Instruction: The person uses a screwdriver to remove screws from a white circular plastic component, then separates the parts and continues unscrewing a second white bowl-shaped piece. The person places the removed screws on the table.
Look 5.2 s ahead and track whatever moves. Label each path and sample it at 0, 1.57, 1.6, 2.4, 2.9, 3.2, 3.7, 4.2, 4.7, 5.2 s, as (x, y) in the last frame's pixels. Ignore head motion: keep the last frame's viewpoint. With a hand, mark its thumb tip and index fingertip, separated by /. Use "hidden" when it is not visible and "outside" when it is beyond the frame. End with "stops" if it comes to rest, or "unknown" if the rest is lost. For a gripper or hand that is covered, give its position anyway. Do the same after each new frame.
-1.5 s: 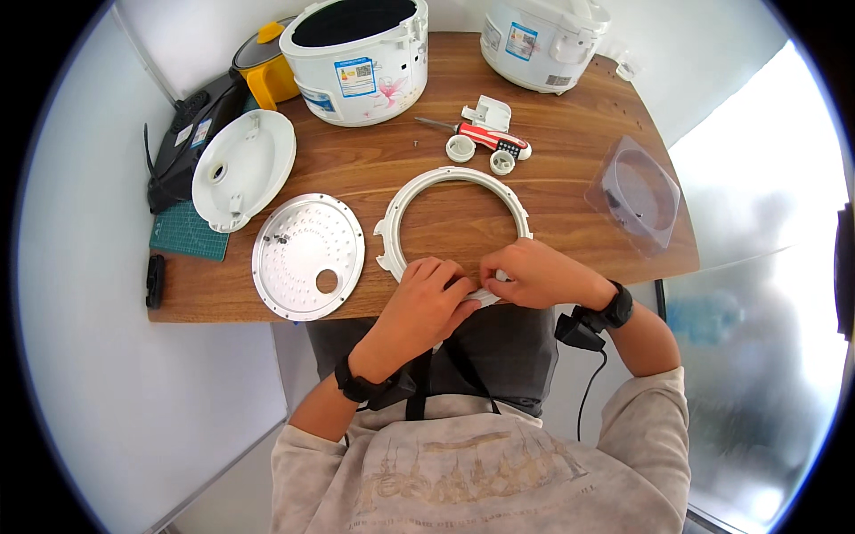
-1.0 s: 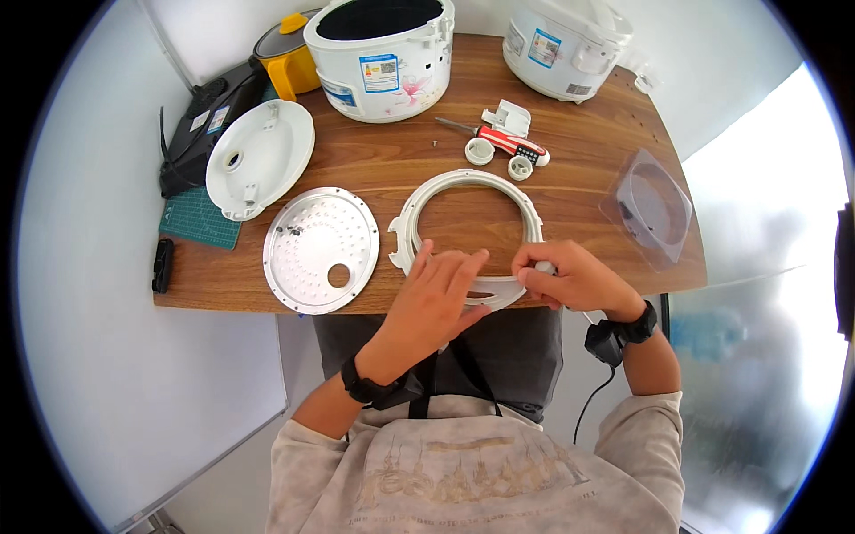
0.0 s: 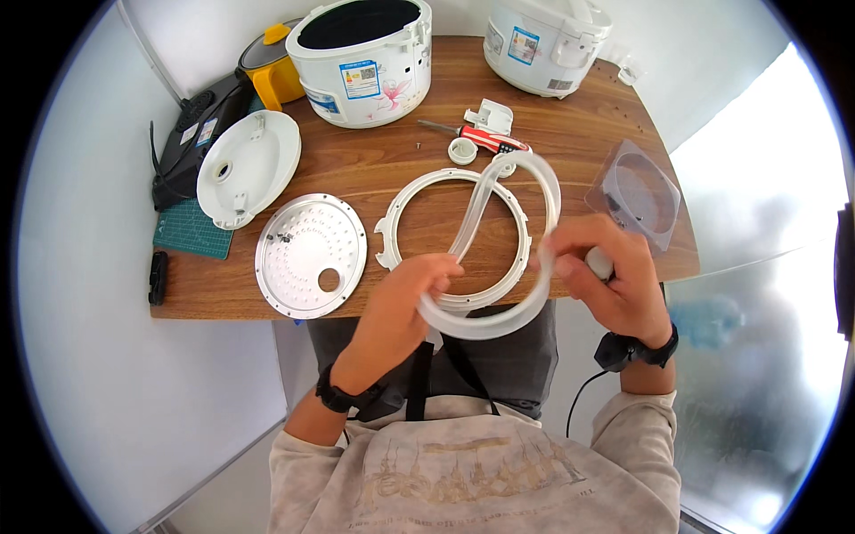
white plastic ring frame: (456, 239) (456, 239) (457, 238) (457, 242) (374, 249) (312, 260) (308, 256) stops
translucent silicone gasket: (494, 247) (426, 238) (427, 238) (447, 251) (362, 265) (300, 272) (301, 264) (301, 257) stops
gray-handled screwdriver: (600, 266) (564, 194) stops
left hand: (442, 287)/(456, 268) (411, 282)/(396, 323) (416, 283)/(400, 322) (435, 328)/(427, 338) (340, 340)/(347, 329) (288, 338)/(300, 337) (285, 323)/(299, 325) (266, 314)/(280, 328) (204, 207)/(215, 219) (209, 209)/(214, 205)
right hand: (558, 267)/(553, 244) (510, 228)/(530, 210) (508, 232)/(529, 213) (514, 239)/(521, 205) (434, 227)/(437, 196) (353, 230)/(355, 199) (352, 229)/(362, 201) (369, 227)/(379, 194) (568, 220)/(577, 203) (572, 230)/(579, 218)

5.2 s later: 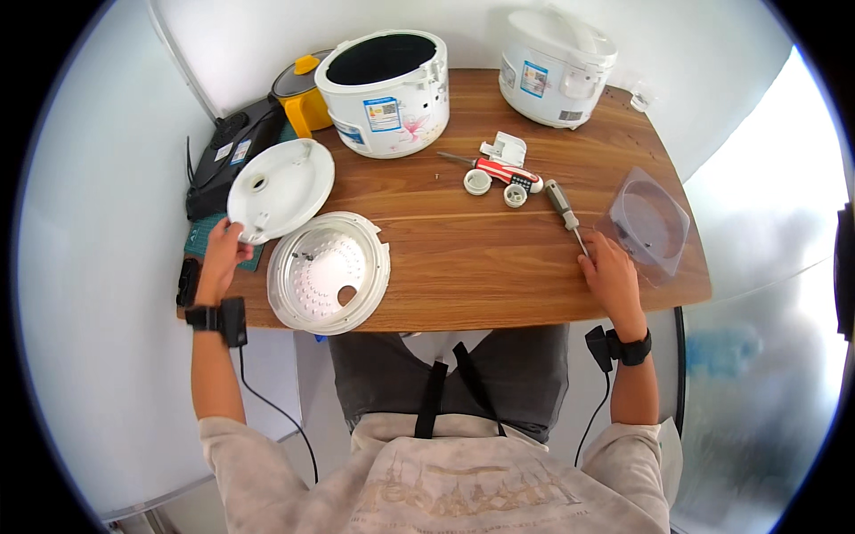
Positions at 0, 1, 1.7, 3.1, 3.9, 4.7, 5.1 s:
gray-handled screwdriver: (572, 223) (660, 277) (596, 277) (567, 243) (584, 254) (565, 269) (555, 267)
white bowl-shaped cooker lid: (282, 190) (487, 280) (494, 274) (479, 272) (484, 275) (502, 262) (497, 261)
left hand: (240, 225)/(245, 221) (437, 333)/(404, 278) (399, 286)/(413, 276) (433, 189)/(435, 186) (451, 220)/(470, 206) (473, 202)/(481, 196) (466, 201)/(474, 196)
right hand: (582, 257)/(588, 245) (610, 285)/(610, 290) (578, 257)/(567, 238) (540, 233)/(531, 220) (622, 254)/(587, 225) (575, 293)/(574, 260) (562, 283)/(559, 266)

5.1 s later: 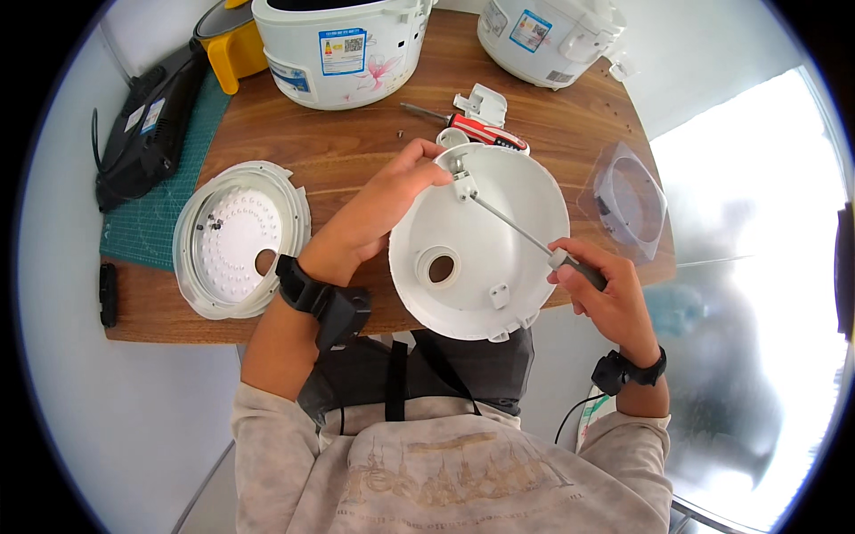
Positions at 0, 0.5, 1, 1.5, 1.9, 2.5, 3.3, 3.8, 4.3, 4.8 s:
gray-handled screwdriver: (552, 255) (548, 258) (549, 257) (550, 256) (556, 248) (554, 217) (509, 263) (509, 258) (518, 260) (540, 226)
white bowl-shaped cooker lid: (478, 242) (482, 242) (483, 241) (484, 243) (481, 253) (474, 267) (470, 216) (470, 217) (469, 228) (469, 241)
left hand: (450, 171)/(452, 161) (456, 173)/(459, 159) (458, 176)/(471, 152) (452, 184)/(470, 156) (451, 195)/(475, 164) (454, 199)/(482, 175) (430, 153)/(449, 121) (432, 154)/(452, 123) (433, 167)/(456, 136) (434, 180)/(467, 145)
right hand: (559, 274)/(552, 252) (562, 272)/(550, 258) (562, 273)/(552, 257) (559, 278)/(557, 258) (571, 270)/(568, 242) (603, 222)/(580, 200) (520, 285)/(506, 253) (519, 280)/(506, 248) (526, 285)/(520, 249) (583, 254)/(550, 223)

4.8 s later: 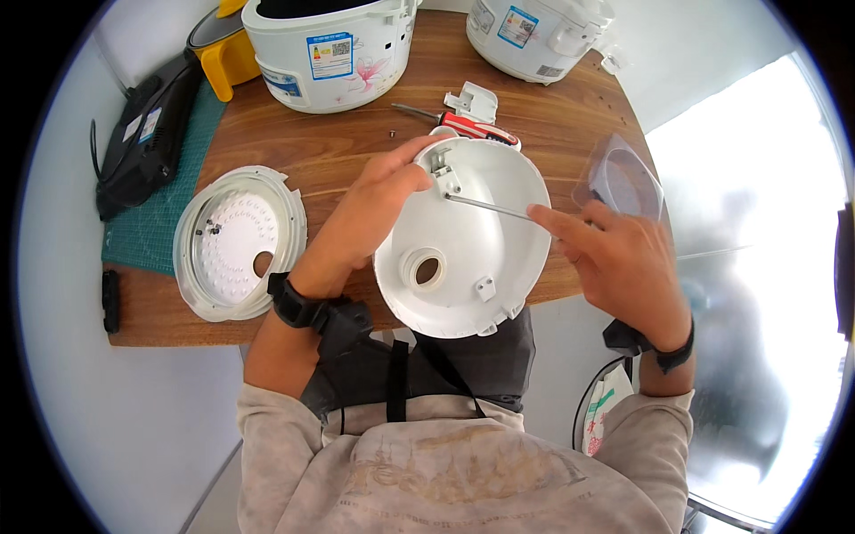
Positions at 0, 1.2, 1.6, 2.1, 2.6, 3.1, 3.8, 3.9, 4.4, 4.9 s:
gray-handled screwdriver: (533, 219) (508, 250) (503, 252) (507, 253) (509, 242) (531, 219) (525, 245) (499, 261) (478, 264) (473, 262)
white bowl-shaped cooker lid: (462, 236) (463, 199) (459, 203) (459, 210) (455, 215) (456, 231) (465, 209) (465, 203) (456, 190) (454, 190)
left hand: (425, 177)/(458, 141) (402, 148)/(428, 106) (404, 150)/(432, 106) (413, 154)/(438, 113) (409, 161)/(439, 120) (417, 174)/(449, 135) (401, 156)/(435, 107) (399, 158)/(428, 105) (386, 150)/(412, 96) (390, 150)/(413, 95)
right hand: (577, 246)/(543, 215) (515, 276)/(500, 245) (509, 279)/(501, 240) (514, 279)/(505, 238) (522, 273)/(507, 227) (584, 254)/(529, 211) (535, 276)/(515, 235) (516, 284)/(490, 246) (487, 288)/(467, 246) (484, 283)/(463, 242)

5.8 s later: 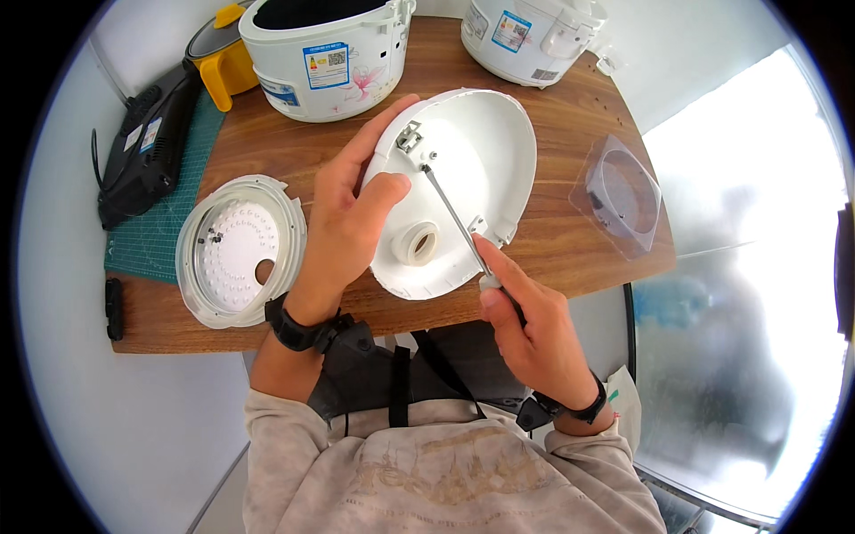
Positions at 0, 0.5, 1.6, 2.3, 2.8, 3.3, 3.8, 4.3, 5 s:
gray-handled screwdriver: (485, 270) (500, 235) (502, 270) (474, 270) (474, 271) (476, 281) (488, 266) (509, 224) (532, 216)
white bowl-shaped cooker lid: (448, 194) (449, 204) (456, 188) (452, 182) (452, 182) (446, 172) (441, 177) (445, 194) (463, 224)
left hand: (405, 177)/(414, 104) (390, 172)/(415, 109) (372, 165)/(401, 99) (379, 170)/(396, 94) (387, 176)/(398, 92) (392, 198)/(388, 95) (382, 193)/(387, 95) (377, 190)/(402, 101) (402, 188)/(443, 123)
right hand: (487, 297)/(479, 240) (523, 283)/(495, 217) (513, 291)/(489, 251) (482, 290)/(462, 248) (477, 293)/(461, 247) (475, 307)/(462, 250) (484, 291)/(478, 223) (551, 269)/(496, 207) (573, 246)/(530, 200)

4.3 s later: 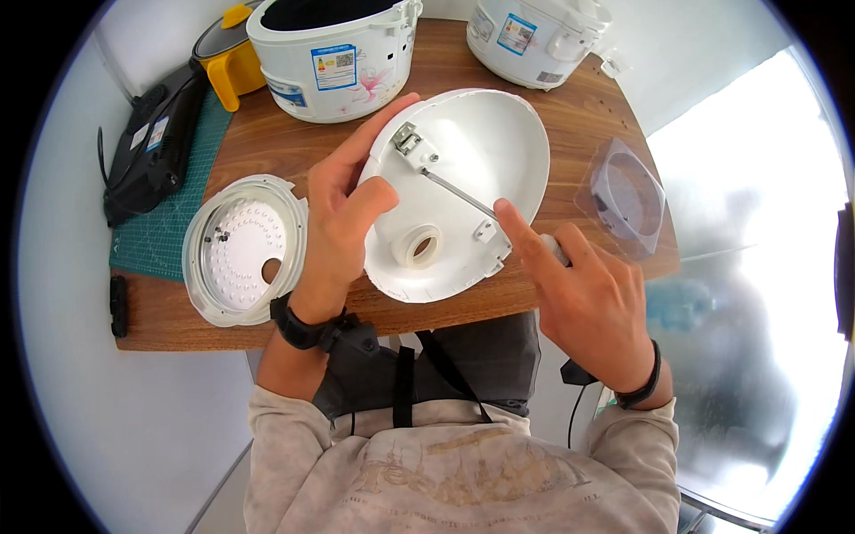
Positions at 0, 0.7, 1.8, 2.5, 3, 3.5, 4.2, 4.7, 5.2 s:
gray-handled screwdriver: (516, 226) (538, 218) (476, 266) (492, 278) (516, 229) (534, 204) (474, 263) (468, 261) (480, 261)
white bowl-shaped cooker lid: (453, 195) (470, 226) (464, 201) (465, 196) (468, 212) (470, 219) (457, 185) stops
left hand: (386, 191)/(411, 103) (411, 189)/(451, 125) (405, 170)/(428, 114) (411, 196)/(425, 113) (414, 200)/(444, 122) (409, 198)/(444, 125) (390, 170)/(406, 104) (392, 171)/(406, 101) (391, 180)/(408, 105)
right hand: (557, 270)/(503, 209) (579, 247)/(536, 202) (472, 284)/(465, 241) (482, 305)/(480, 243) (543, 269)/(511, 211) (592, 224)/(525, 186) (485, 277)/(456, 243) (475, 276)/(449, 243) (476, 286)/(471, 221)

